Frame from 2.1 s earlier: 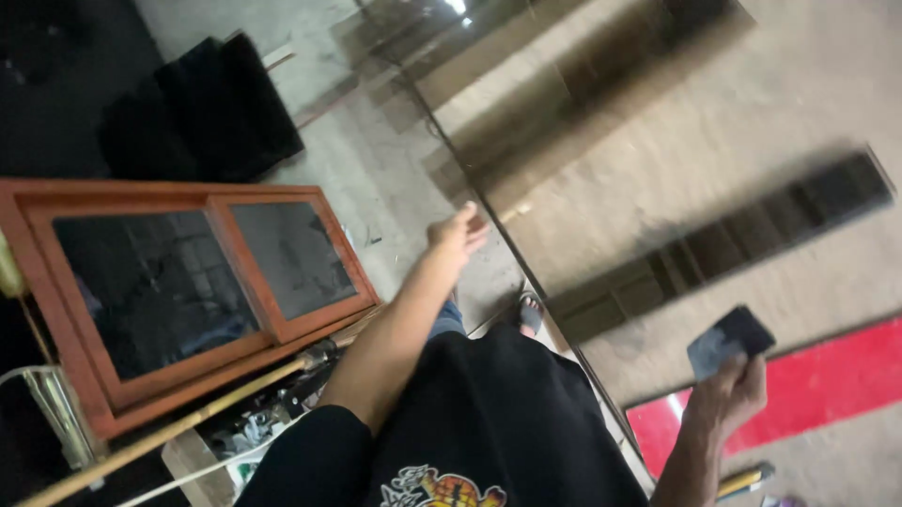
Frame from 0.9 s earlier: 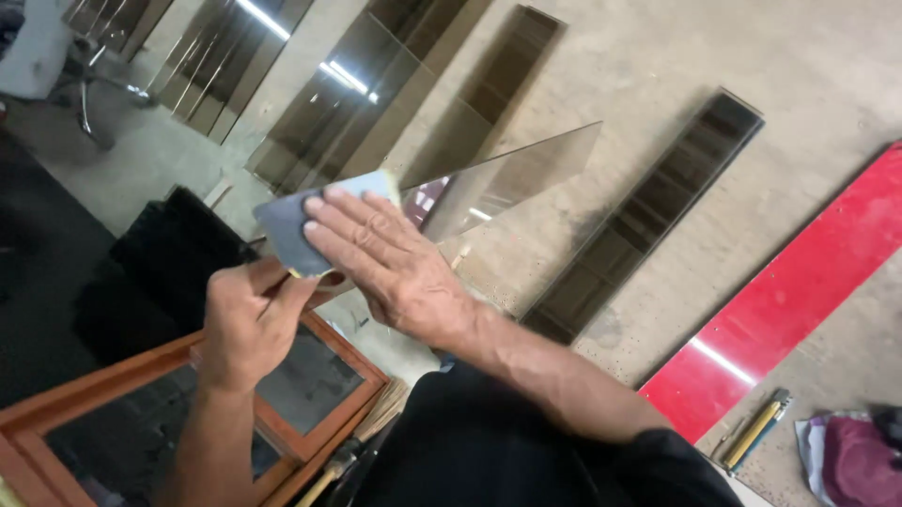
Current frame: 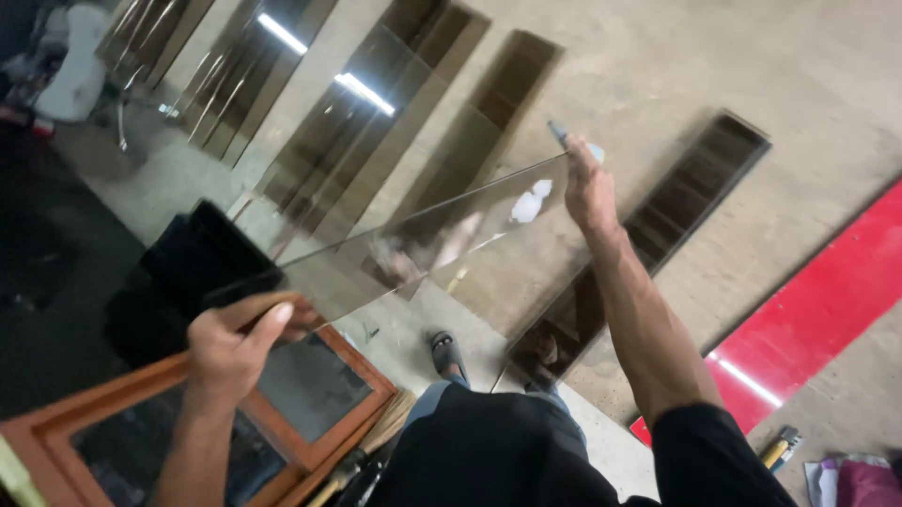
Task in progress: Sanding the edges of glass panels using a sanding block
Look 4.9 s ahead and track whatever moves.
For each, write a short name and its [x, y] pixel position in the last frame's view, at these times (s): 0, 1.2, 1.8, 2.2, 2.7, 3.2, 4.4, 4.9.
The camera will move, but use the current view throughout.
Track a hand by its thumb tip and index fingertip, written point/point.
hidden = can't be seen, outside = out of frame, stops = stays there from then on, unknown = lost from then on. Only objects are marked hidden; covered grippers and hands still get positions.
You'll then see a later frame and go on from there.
gray sanding block: [575, 142] [317, 290] [382, 276] [545, 212] [587, 200] [558, 216] [637, 302] [624, 264]
tinted glass strip: [395, 253] [431, 256] [444, 262] [432, 269] [417, 283] [432, 272] hidden hidden
left hand: [287, 308]/[295, 298] [303, 321]/[310, 307] [304, 329]/[310, 310] [301, 324]/[311, 315] [314, 338]/[323, 314] [314, 336]/[322, 317] unknown
right hand: [570, 158]/[564, 136] [339, 321]/[295, 293] [384, 310]/[358, 285] [530, 225]/[528, 212] [612, 215]/[592, 188] [557, 248]/[529, 236] [650, 299]/[648, 284] [637, 257]/[631, 244]

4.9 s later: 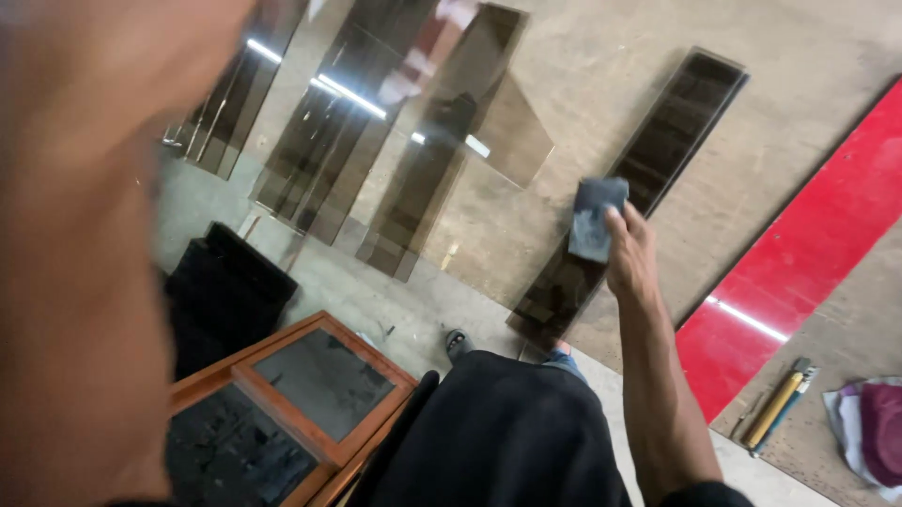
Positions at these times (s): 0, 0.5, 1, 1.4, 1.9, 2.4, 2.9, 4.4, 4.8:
gray sanding block: [598, 218] [362, 220] [514, 139] [429, 195] [214, 333] [316, 269] [192, 354] [537, 189] [362, 266]
tinted glass strip: hidden [342, 254] [344, 267] [342, 277] [354, 272] [341, 280] [355, 273] [329, 277] [331, 282]
right hand: [609, 208]/[603, 197] [385, 233]/[372, 202] [512, 161]/[501, 132] [424, 211]/[412, 186] [221, 364]/[184, 343] [329, 313]/[295, 266] [221, 366]/[183, 348] [526, 199]/[509, 180] [409, 278]/[365, 259]

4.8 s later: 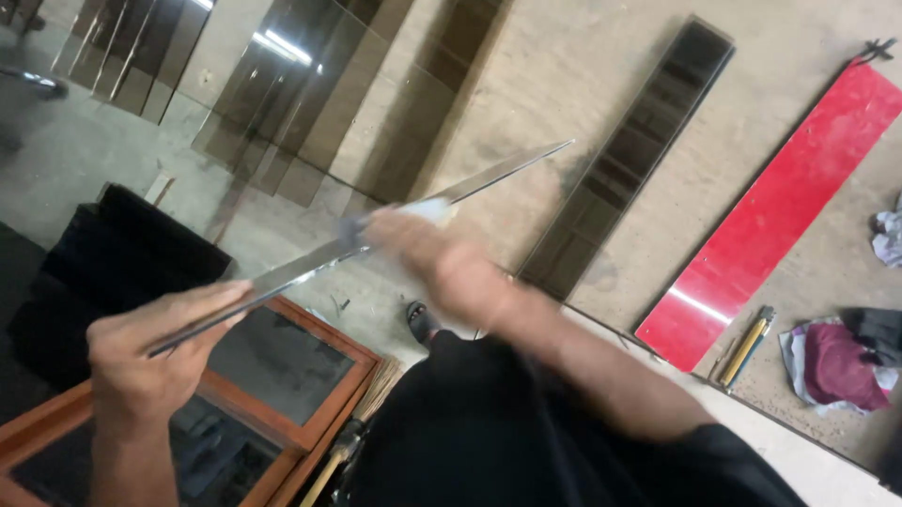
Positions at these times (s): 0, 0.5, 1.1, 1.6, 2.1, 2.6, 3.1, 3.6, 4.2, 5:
gray sanding block: [395, 224] [223, 279] [590, 111] [680, 241] [701, 288] [694, 267] [641, 248] [558, 269] [522, 192] [512, 14]
tinted glass strip: [369, 241] [378, 218] [352, 222] [425, 202] [603, 145] [631, 160] stops
tinted glass strip: [430, 99] [430, 99] [430, 99] [430, 99] [430, 99] [430, 99] [430, 99] [430, 99] [362, 67] [334, 78]
left hand: [244, 310]/[240, 291] [217, 286]/[214, 284] [225, 292]/[220, 275] [285, 303]/[296, 295] [508, 219]/[509, 221] [535, 272]/[540, 298] [376, 230]/[376, 256] [379, 215]/[390, 231] [278, 130]/[287, 125] [185, 123]/[190, 123]
right hand: [448, 237]/[398, 216] [236, 313]/[176, 289] [606, 123]/[604, 122] [692, 245]/[683, 249] [713, 292]/[706, 278] [716, 266]/[709, 254] [654, 240]/[646, 234] [567, 261]/[566, 251] [525, 191]/[528, 177] [504, 39]/[481, 11]

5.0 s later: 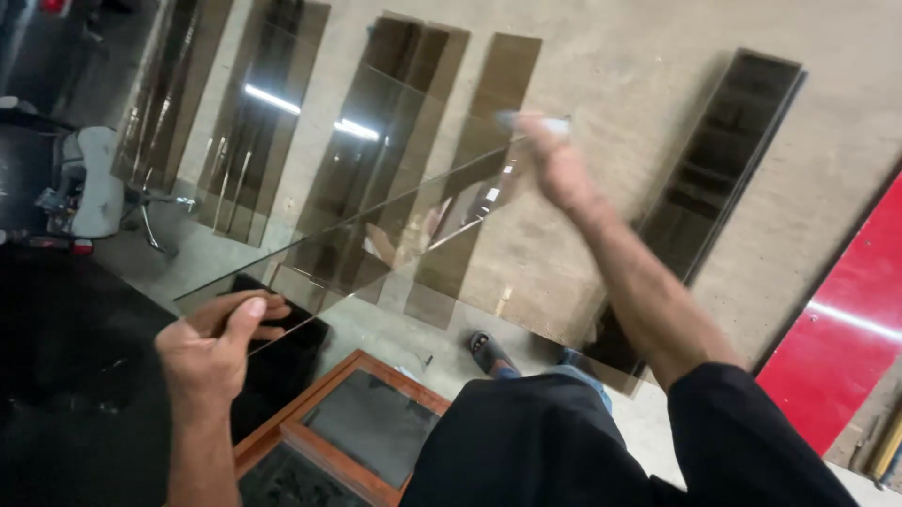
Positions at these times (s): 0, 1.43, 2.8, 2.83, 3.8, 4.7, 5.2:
gray sanding block: [533, 125] [268, 335] [546, 186] [551, 186] [505, 231] [652, 134] [637, 243]
tinted glass strip: [374, 239] [389, 266] [401, 293] [403, 295] [400, 303] [383, 250] hidden
left hand: [263, 305]/[267, 302] [309, 338]/[310, 330] [297, 375]/[294, 355] [298, 377]/[294, 356] [284, 374]/[297, 372] [262, 315]/[252, 311] unknown
right hand: [528, 149]/[502, 128] [301, 341]/[265, 323] [598, 195]/[568, 184] [598, 185]/[567, 179] [501, 262]/[483, 235] [670, 133]/[674, 114] [651, 241]/[651, 222]

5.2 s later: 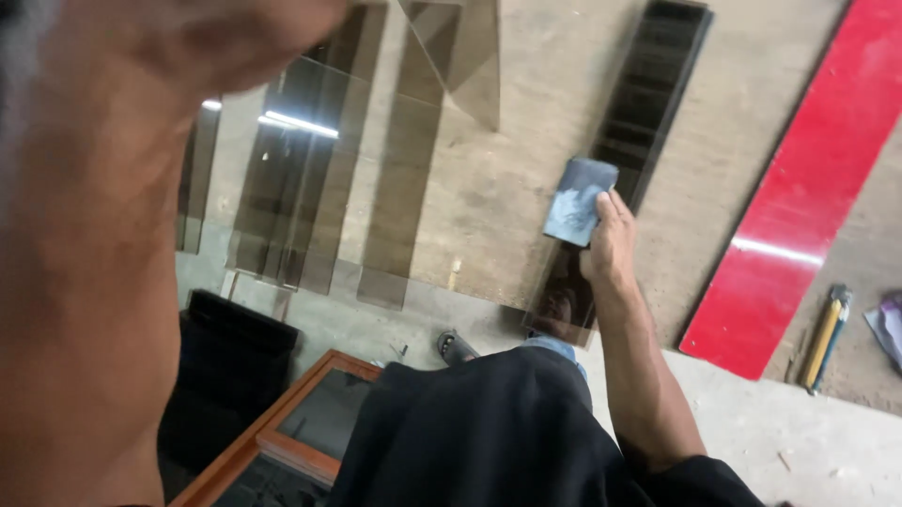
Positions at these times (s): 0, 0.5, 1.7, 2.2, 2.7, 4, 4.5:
gray sanding block: [579, 201] [535, 205] [224, 294] [251, 284] [239, 345] [470, 173] [459, 197]
tinted glass strip: hidden hidden [292, 284] [263, 321] [250, 352] [282, 340] [292, 330]
right hand: [592, 198]/[591, 180] [543, 194]/[539, 191] [262, 293]/[203, 277] [257, 314]/[226, 298] [255, 372]/[219, 356] [483, 189]/[467, 171] [466, 205]/[453, 192]

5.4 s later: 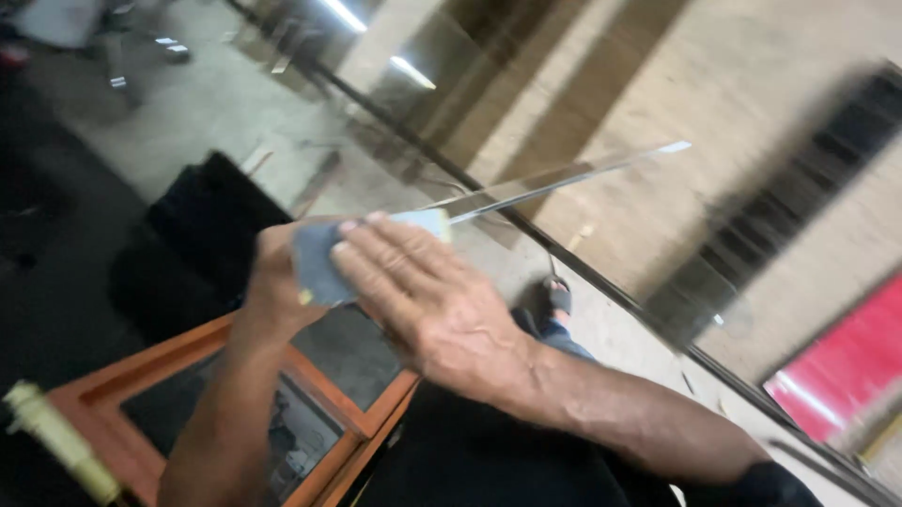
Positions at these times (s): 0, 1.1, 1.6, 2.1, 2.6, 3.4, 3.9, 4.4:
gray sanding block: [369, 253] [678, 115] [422, 208] [531, 150] [822, 178] [850, 370] [850, 347] [805, 325]
tinted glass strip: [500, 201] [525, 198] [482, 197] [515, 183] [532, 204] [795, 192] [823, 216] [823, 216]
left hand: [362, 262]/[350, 258] [370, 235]/[377, 223] [363, 240]/[358, 233] [361, 219]/[374, 210] [357, 241]/[363, 242] [667, 245]/[663, 244] [677, 333]/[640, 343] [650, 301]/[610, 265]
right hand: [368, 303]/[345, 249] [676, 138]/[671, 111] [439, 242]/[394, 210] [566, 162]/[546, 136] [826, 194]/[822, 173] [866, 382]/[847, 380] [864, 356]/[845, 349] [827, 321]/[822, 307]

